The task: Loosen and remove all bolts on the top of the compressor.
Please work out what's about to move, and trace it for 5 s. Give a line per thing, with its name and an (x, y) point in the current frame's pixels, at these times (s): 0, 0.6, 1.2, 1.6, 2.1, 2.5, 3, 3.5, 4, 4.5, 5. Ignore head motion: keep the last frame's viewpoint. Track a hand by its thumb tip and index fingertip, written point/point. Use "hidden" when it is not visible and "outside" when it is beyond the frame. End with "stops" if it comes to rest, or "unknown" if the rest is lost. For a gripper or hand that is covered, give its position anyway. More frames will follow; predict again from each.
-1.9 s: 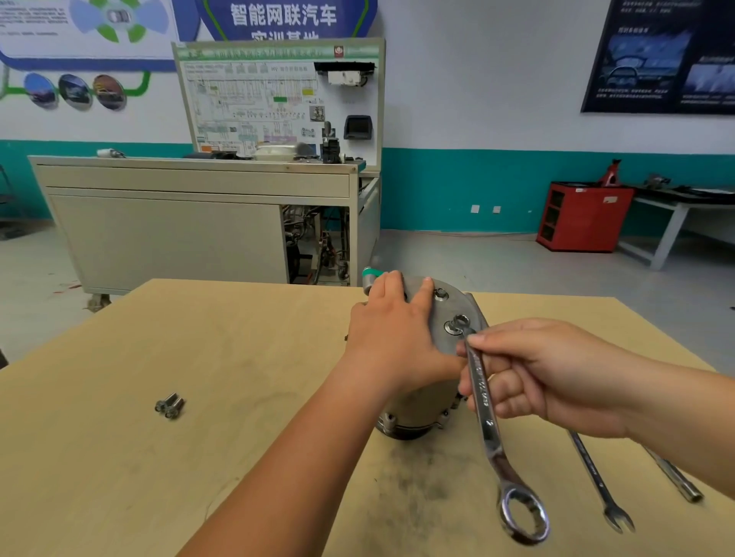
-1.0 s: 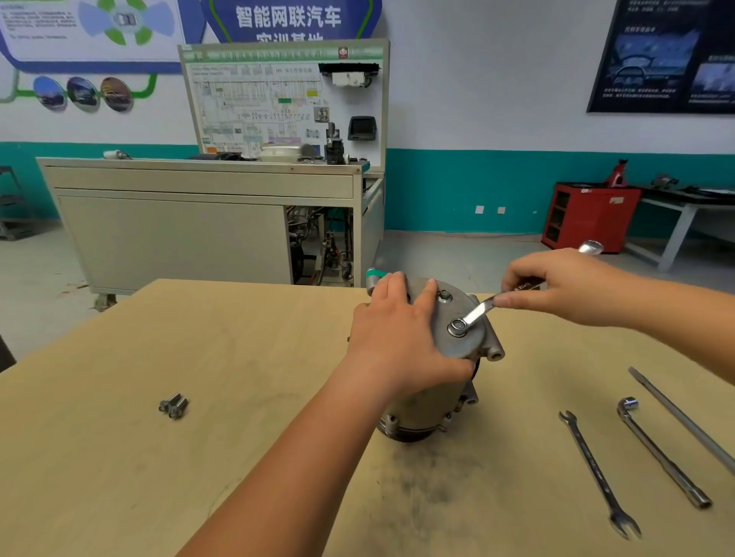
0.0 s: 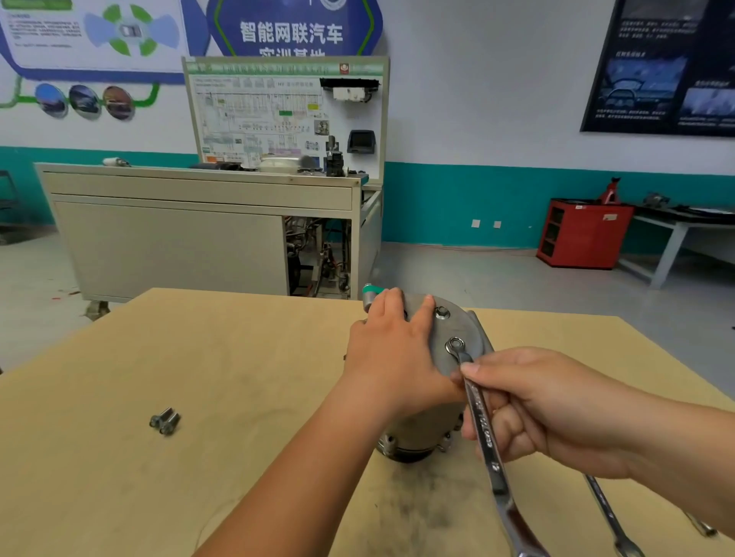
double-ended ring wrench: (486, 434) (530, 301) (471, 449) (458, 443) (550, 319) (529, 339) (471, 428) (531, 296) (440, 445) (509, 438) (548, 314)
left hand: (470, 369)/(431, 285) (467, 373)/(428, 285) (466, 372)/(427, 286) (447, 358)/(428, 285) (471, 378)/(428, 287) (466, 373)/(425, 286) (459, 356)/(430, 284) (473, 376)/(428, 289) (446, 355)/(427, 283) (479, 368)/(428, 288) (471, 373)/(429, 287)
right hand: (452, 369)/(449, 397) (493, 305)/(506, 325) (456, 398)/(444, 411) (446, 368)/(434, 387) (498, 327)/(526, 346) (504, 314)/(498, 331) (449, 356)/(443, 380) (505, 312)/(491, 315) (445, 372)/(433, 388) (458, 367)/(469, 399) (504, 291)/(500, 308)

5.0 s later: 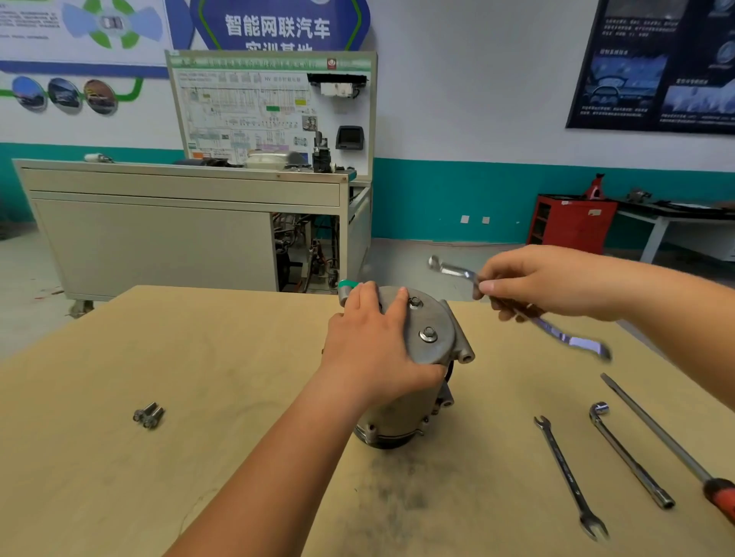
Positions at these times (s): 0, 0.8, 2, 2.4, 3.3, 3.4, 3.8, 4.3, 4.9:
double-ended ring wrench: (513, 303) (522, 320) (459, 415) (500, 409) (452, 426) (438, 418) (502, 408) (489, 358) (462, 417)
right hand: (473, 282)/(469, 298) (466, 326)/(490, 344) (424, 343)/(423, 367) (435, 347)/(429, 379) (436, 354)/(425, 380) (422, 353)/(416, 383) (434, 350)/(459, 381) (474, 312)/(468, 327) (428, 341)/(426, 367)

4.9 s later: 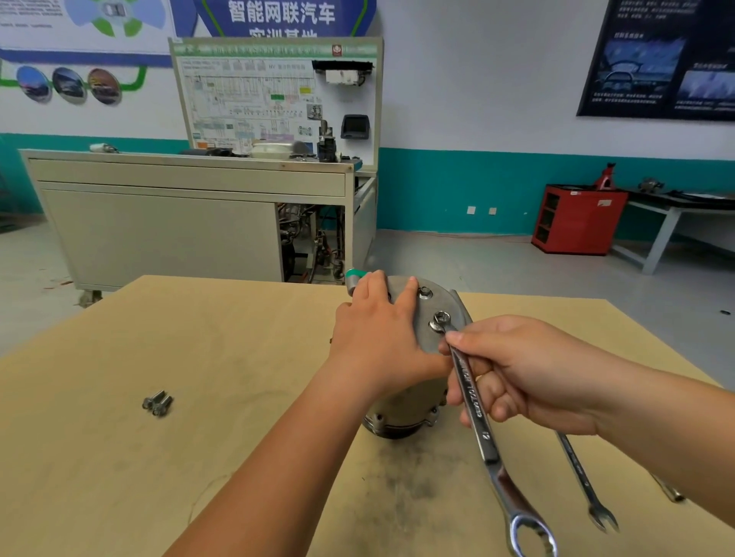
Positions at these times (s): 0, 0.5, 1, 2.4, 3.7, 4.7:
double-ended ring wrench: (474, 408) (515, 401) (523, 385) (531, 260) (486, 362) (522, 271)
right hand: (440, 331)/(437, 356) (450, 332)/(444, 360) (444, 320)/(443, 353) (497, 248)/(503, 273) (475, 304)/(466, 321) (477, 276)/(479, 294)

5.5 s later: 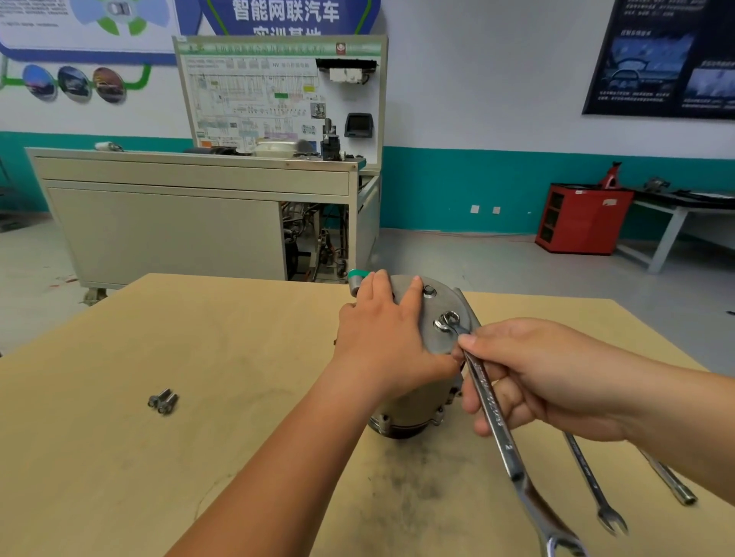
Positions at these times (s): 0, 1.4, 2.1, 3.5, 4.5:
double-ended ring wrench: (493, 413) (522, 297) (514, 405) (494, 463) (439, 398)
left hand: (458, 346)/(417, 269) (456, 347)/(419, 265) (466, 345)/(419, 269) (462, 351)/(419, 271) (425, 321)/(422, 266)
right hand: (450, 333)/(443, 364) (501, 257)/(491, 270) (457, 338)/(452, 367) (487, 392)/(464, 418) (431, 314)/(421, 338)

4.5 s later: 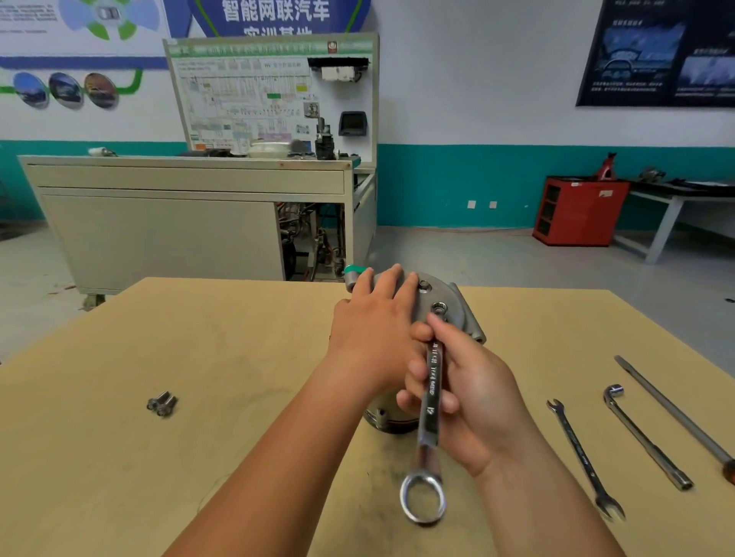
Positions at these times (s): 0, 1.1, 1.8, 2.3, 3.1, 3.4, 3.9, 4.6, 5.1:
double-ended ring wrench: (432, 390) (492, 406) (579, 301) (504, 429) (423, 400) (533, 392) (597, 302) (439, 400) (436, 387)
left hand: (419, 315)/(415, 261) (455, 335)/(411, 262) (455, 344)/(419, 264) (460, 344)/(420, 262) (433, 341)/(415, 259) (453, 345)/(416, 264) (460, 344)/(425, 268) (425, 326)/(415, 262) (423, 318)/(416, 262)
right hand: (423, 308)/(413, 331) (468, 376)/(428, 350) (530, 316)/(486, 318) (473, 389)/(489, 438) (409, 357)/(406, 401) (476, 375)/(505, 409) (526, 300)/(502, 309) (446, 343)/(418, 352) (431, 326)/(420, 340)

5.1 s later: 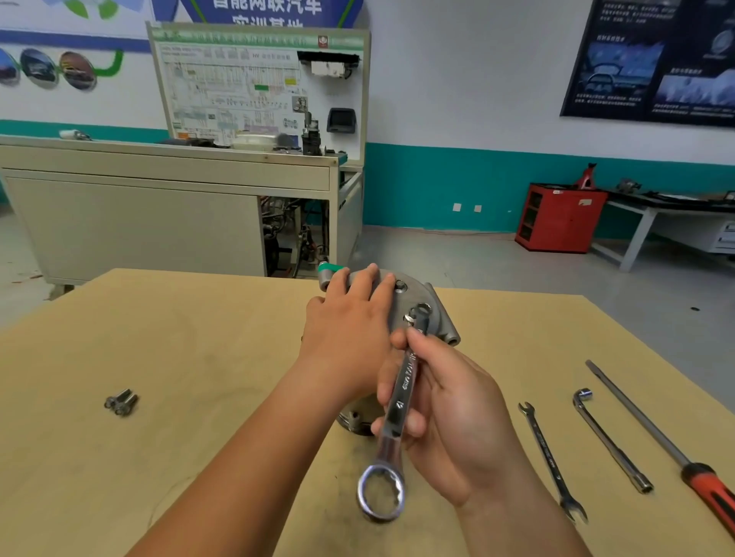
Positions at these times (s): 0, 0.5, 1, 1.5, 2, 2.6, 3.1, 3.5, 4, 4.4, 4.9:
double-ended ring wrench: (402, 390) (437, 410) (528, 313) (458, 385) (404, 397) (500, 405) (562, 316) (452, 390) (445, 396) (451, 402) (461, 407)
left hand: (396, 319)/(391, 261) (422, 342)/(387, 264) (428, 346)/(395, 267) (434, 337)/(394, 266) (395, 314)/(395, 261) (446, 346)/(392, 268) (428, 347)/(393, 270) (418, 332)/(393, 266) (415, 324)/(394, 266) (420, 325)/(393, 267) (430, 337)/(394, 268)
right hand: (400, 328)/(387, 342) (421, 363)/(399, 380) (484, 308)/(483, 324) (459, 336)/(440, 345) (399, 332)/(384, 349) (448, 357)/(420, 366) (491, 308)/(447, 312) (427, 336)/(411, 326) (412, 331)/(413, 326) (413, 333)/(413, 321) (412, 346)/(410, 330)

